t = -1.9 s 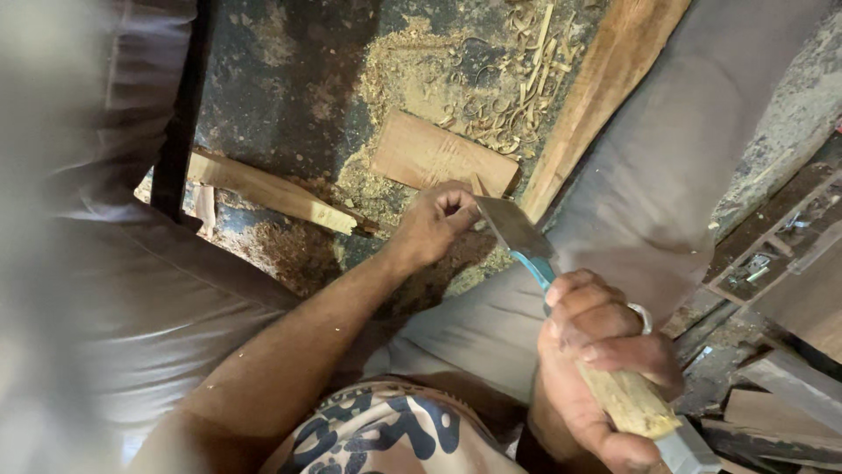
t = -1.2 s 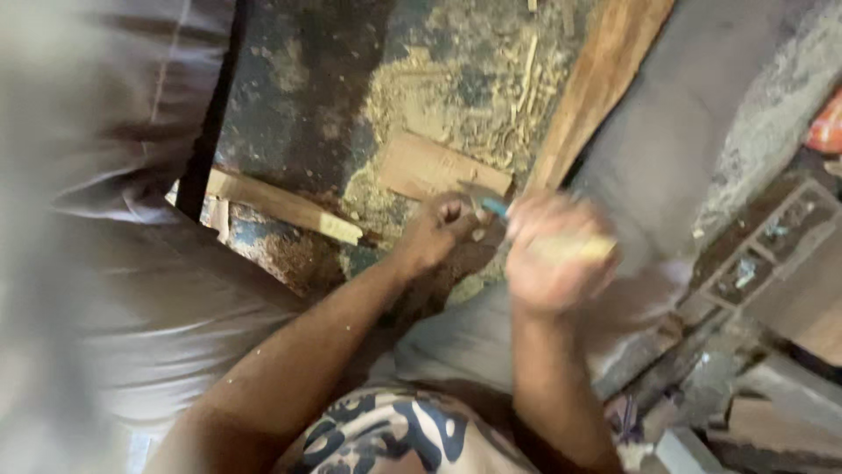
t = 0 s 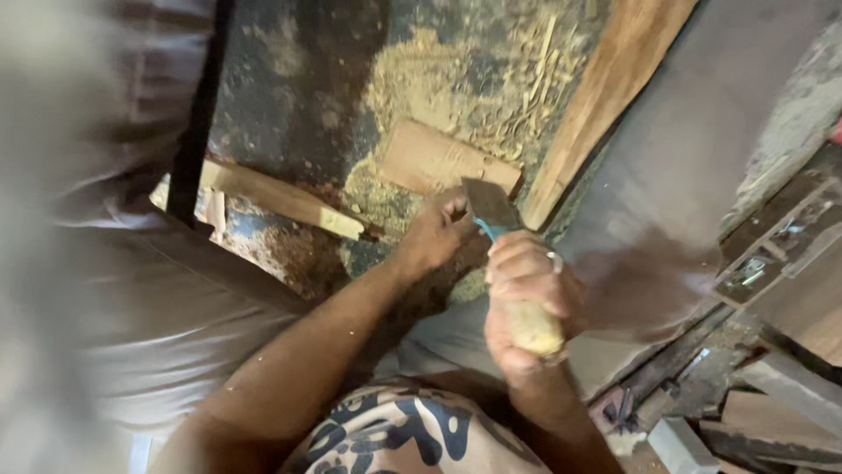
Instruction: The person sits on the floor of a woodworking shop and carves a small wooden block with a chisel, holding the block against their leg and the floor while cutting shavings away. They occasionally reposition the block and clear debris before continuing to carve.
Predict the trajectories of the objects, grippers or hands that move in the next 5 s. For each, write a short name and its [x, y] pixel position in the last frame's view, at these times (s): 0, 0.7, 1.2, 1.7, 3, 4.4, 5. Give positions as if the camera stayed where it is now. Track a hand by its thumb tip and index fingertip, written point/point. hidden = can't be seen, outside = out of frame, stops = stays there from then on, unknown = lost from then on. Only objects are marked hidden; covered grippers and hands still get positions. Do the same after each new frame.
wide chisel with blue neck and wooden handle: [499, 236] [550, 256] [543, 285] [665, 334] [555, 278] [521, 229] [549, 281]
right hand: [558, 353]/[534, 282] [701, 371]/[623, 300] [666, 450]/[607, 351] [774, 471]/[688, 378] [670, 419]/[627, 359] [574, 338]/[553, 274] [663, 413]/[612, 325]

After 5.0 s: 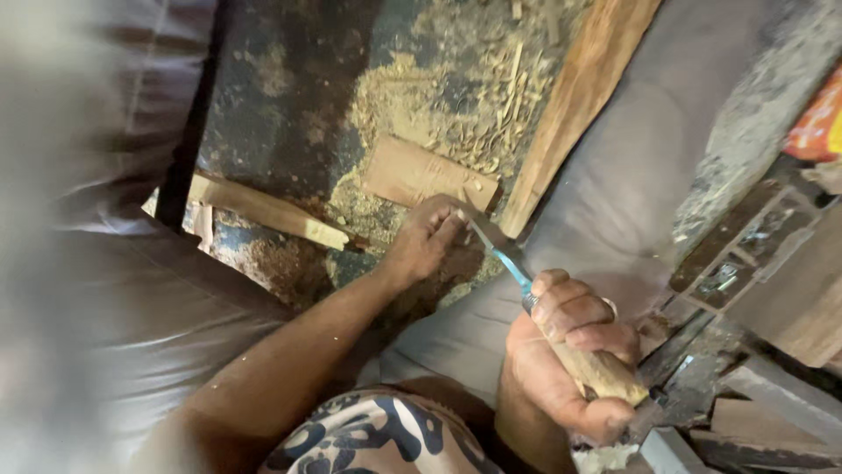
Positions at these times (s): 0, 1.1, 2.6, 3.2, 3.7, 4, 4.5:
wide chisel with blue neck and wooden handle: [524, 283] [505, 276] [559, 219] [538, 240] [531, 293] [511, 272] [491, 212]
left hand: [460, 216]/[465, 220] [452, 226]/[454, 226] [450, 220]/[451, 216] [453, 231]/[453, 219] [456, 231]/[456, 233] [453, 229]/[452, 234] [464, 222]/[457, 216]
right hand: [634, 405]/[583, 323] [586, 387]/[541, 314] [645, 308]/[601, 257] [633, 332]/[591, 278] [631, 419]/[579, 340] [604, 436]/[547, 344] [593, 220]/[554, 211]

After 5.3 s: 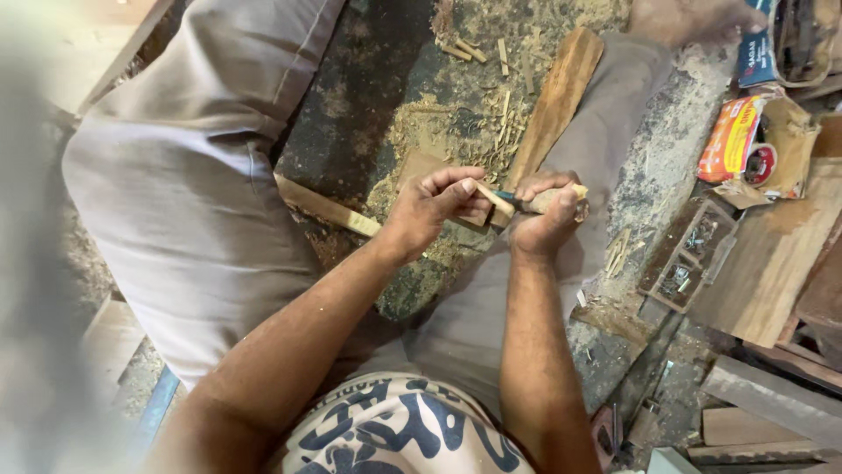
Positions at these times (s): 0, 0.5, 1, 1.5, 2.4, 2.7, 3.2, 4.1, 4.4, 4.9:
wide chisel with blue neck and wooden handle: [516, 201] [532, 214] [512, 247] [480, 223] [489, 223] [522, 224] [519, 258] [499, 224] [490, 207] [517, 200]
small thin wooden peg: [493, 199] [451, 225] [451, 232] hidden hidden [467, 237] [459, 232] [449, 245] [451, 242] [460, 212]
left hand: [467, 184]/[481, 173] [445, 229]/[445, 228] [454, 250]/[456, 253] [455, 253]/[456, 254] [456, 253]/[456, 252] [460, 250]/[458, 242] [460, 250]/[448, 253] [458, 251]/[440, 241] [459, 250]/[446, 236] [459, 228]/[455, 188]
right hand: [577, 192]/[547, 187] [622, 246]/[577, 228] [596, 328]/[546, 288] [561, 294]/[522, 260] [547, 304]/[518, 264] [613, 274]/[555, 252] [594, 316]/[555, 297] [558, 305]/[523, 265] [546, 247]/[519, 223] [583, 181]/[550, 183]

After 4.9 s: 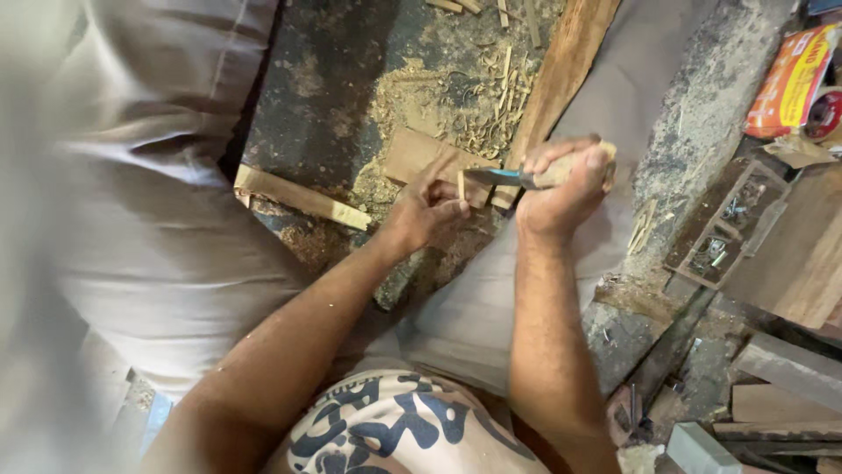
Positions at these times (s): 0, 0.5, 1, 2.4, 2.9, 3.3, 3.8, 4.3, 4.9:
wide chisel with blue neck and wooden handle: [520, 178] [529, 197] [518, 193] [480, 195] [513, 161] [518, 202] [506, 178] [547, 228] [515, 237]
small thin wooden peg: [462, 188] [486, 160] hidden [455, 209] [465, 185] [490, 179] [473, 178] [461, 206] [461, 205]
left hand: [461, 207]/[456, 161] [482, 178]/[499, 129] [482, 188]/[491, 172] [467, 222]/[449, 204] [465, 203]/[462, 168] [488, 185]/[496, 164] [471, 172]/[480, 149] [468, 220]/[465, 196] [464, 224]/[444, 205]
right hand: [598, 154]/[560, 155] [556, 199]/[530, 180] [610, 231]/[573, 199] [543, 239]/[516, 207] [590, 132]/[560, 137] [547, 190]/[526, 167] [592, 203]/[555, 168] [653, 333]/[599, 261] [599, 356]/[555, 283]

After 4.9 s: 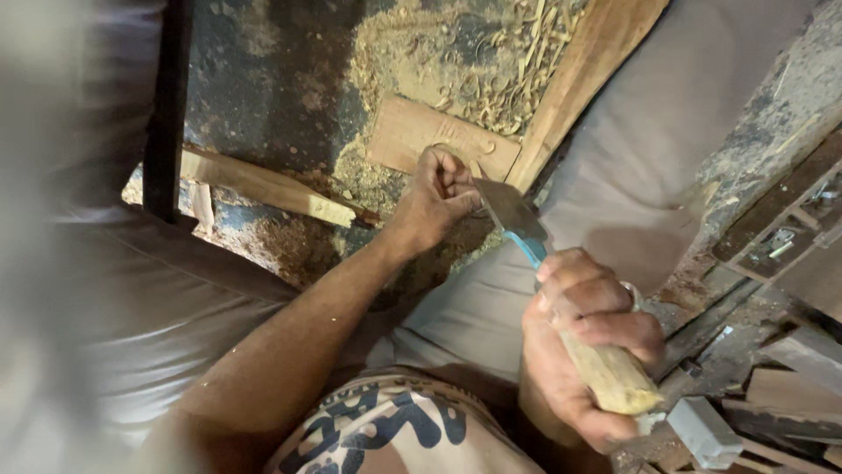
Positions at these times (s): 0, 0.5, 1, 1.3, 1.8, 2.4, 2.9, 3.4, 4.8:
wide chisel with blue neck and wooden handle: [535, 254] [493, 222] [554, 152] [542, 189] [607, 234] [560, 278] [554, 274] [562, 279] [536, 257]
small thin wooden peg: [475, 172] [478, 166] [481, 158] [489, 148] [470, 161] [486, 169] stops
left hand: [478, 196]/[455, 172] [472, 190]/[454, 166] [481, 179]/[476, 150] [488, 163]/[495, 128] [456, 154]/[462, 159] [467, 176]/[468, 179] [476, 189]/[478, 195] [488, 201]/[485, 205] [485, 201]/[487, 207]
right hand: [626, 434]/[581, 322] [542, 366]/[531, 279] [681, 148]/[624, 125] [678, 209]/[634, 151] [732, 330]/[661, 260] [651, 424]/[608, 325] [652, 446]/[608, 341] [684, 447]/[626, 338] [632, 432]/[584, 320]

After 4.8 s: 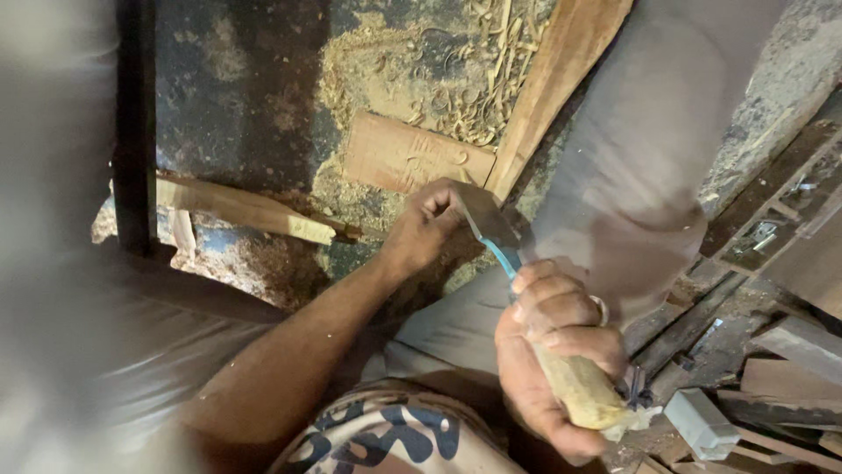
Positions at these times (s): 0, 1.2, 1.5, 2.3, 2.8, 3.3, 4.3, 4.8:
wide chisel with blue neck and wooden handle: [510, 267] [535, 279] [518, 279] [487, 230] [544, 210] [561, 216] [509, 243] [574, 23]
small thin wooden peg: [466, 178] [461, 186] [460, 181] [470, 200] [477, 178] [471, 185] [472, 165] [473, 155]
left hand: [466, 207]/[470, 213] [465, 207]/[456, 215] [461, 203]/[457, 216] [468, 205]/[468, 215] [467, 201]/[473, 183] [474, 199]/[465, 182] [474, 202]/[468, 206] [478, 185]/[485, 161]
right hand: [607, 440]/[559, 330] [664, 456]/[603, 335] [628, 458]/[575, 345] [582, 371]/[542, 281] [688, 278]/[615, 219] [728, 296]/[643, 235] [603, 392]/[556, 294] outside

